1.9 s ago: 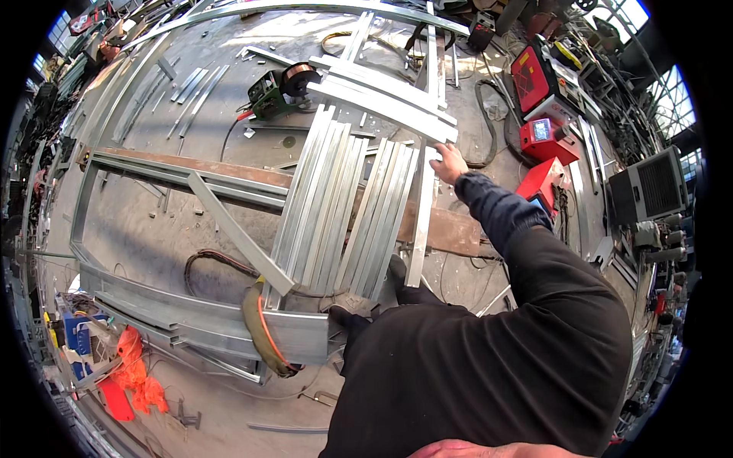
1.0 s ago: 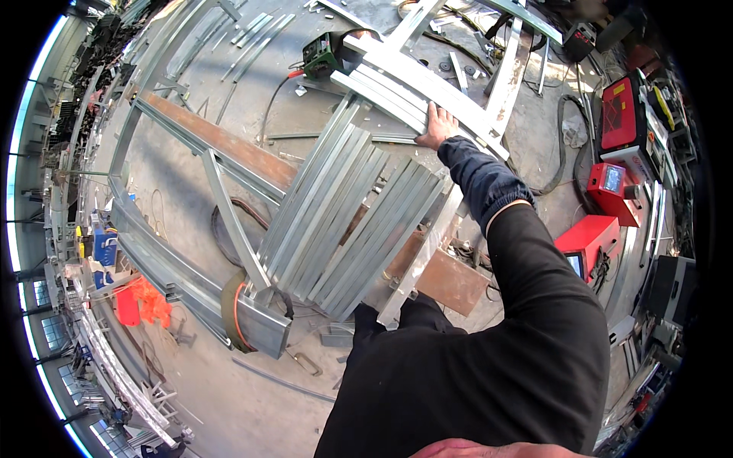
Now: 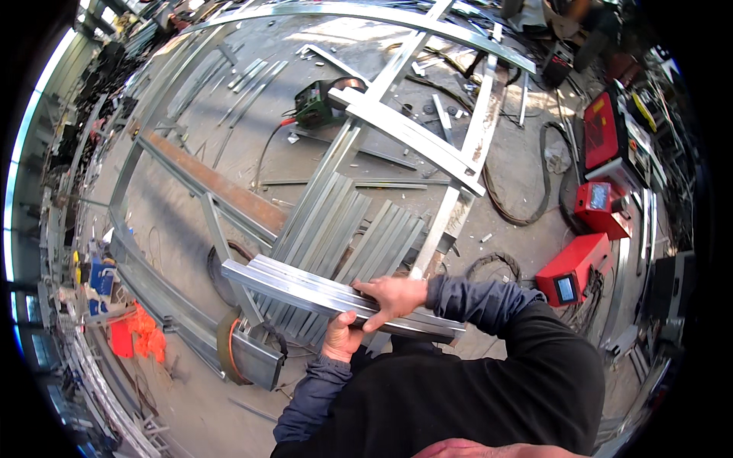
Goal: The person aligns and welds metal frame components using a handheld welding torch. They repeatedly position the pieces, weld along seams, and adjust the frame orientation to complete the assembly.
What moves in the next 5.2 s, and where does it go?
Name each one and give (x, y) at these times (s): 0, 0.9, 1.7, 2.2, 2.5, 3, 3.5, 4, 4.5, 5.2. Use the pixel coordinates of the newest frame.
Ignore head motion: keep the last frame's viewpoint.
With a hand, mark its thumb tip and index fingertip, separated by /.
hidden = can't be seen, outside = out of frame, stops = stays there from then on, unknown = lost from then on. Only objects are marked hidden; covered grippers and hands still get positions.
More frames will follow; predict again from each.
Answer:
bundle of galvanized steel tubes: (341, 300) (285, 391) (273, 434) (246, 457) outside outside (181, 446) (143, 406) (104, 346) (85, 253)
galvanized steel tube: (412, 134) (397, 125) (274, 382) (243, 435) (230, 444) hidden hidden hidden hidden hidden
left hand: (353, 314)/(356, 285) (304, 387)/(297, 368) (302, 417)/(299, 393) (267, 439)/(262, 420) (252, 441)/(247, 425) (213, 449)/(212, 437) (192, 445)/(195, 431) (149, 410)/(154, 396) (110, 343)/(115, 335) (76, 237)/(82, 233)
right hand: (368, 330)/(358, 286) (422, 161)/(422, 144) (337, 428)/(312, 370) (290, 443)/(262, 411) (266, 446)/(242, 421) outside/(212, 440) (197, 448)/(188, 426) (154, 410)/(151, 391) (115, 352)/(117, 336) (80, 254)/(87, 247)

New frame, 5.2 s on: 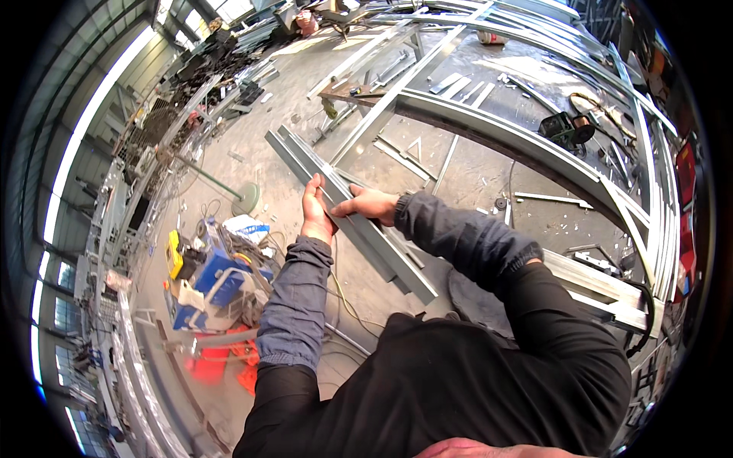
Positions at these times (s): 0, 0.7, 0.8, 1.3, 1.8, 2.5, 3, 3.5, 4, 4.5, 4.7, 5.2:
bundle of galvanized steel tubes: (347, 212) (354, 168) (356, 165) (359, 160) (363, 166) (356, 159) stops
galvanized steel tube: hidden hidden hidden hidden (380, 166) (606, 197) (551, 284) (549, 281) (545, 281) stops
left hand: (313, 175)/(332, 172) (352, 155)/(362, 160) (353, 154)/(364, 158) (361, 156)/(362, 157) (359, 168)/(353, 167) (476, 226)/(481, 219) (458, 254)/(465, 253) (516, 283)/(523, 274) (528, 302)/(539, 267) (522, 297)/(531, 274) (525, 291)/(533, 274) (521, 296)/(534, 271)
right hand: (333, 211)/(341, 204) (345, 177)/(359, 168) (346, 176)/(362, 166) (357, 168)/(363, 164) (370, 163)/(373, 163) (600, 205)/(600, 209) (568, 280)/(570, 262) (552, 289)/(553, 276) (544, 288)/(545, 281) (541, 301)/(544, 277) (556, 273)/(559, 255) (557, 282)/(559, 263)

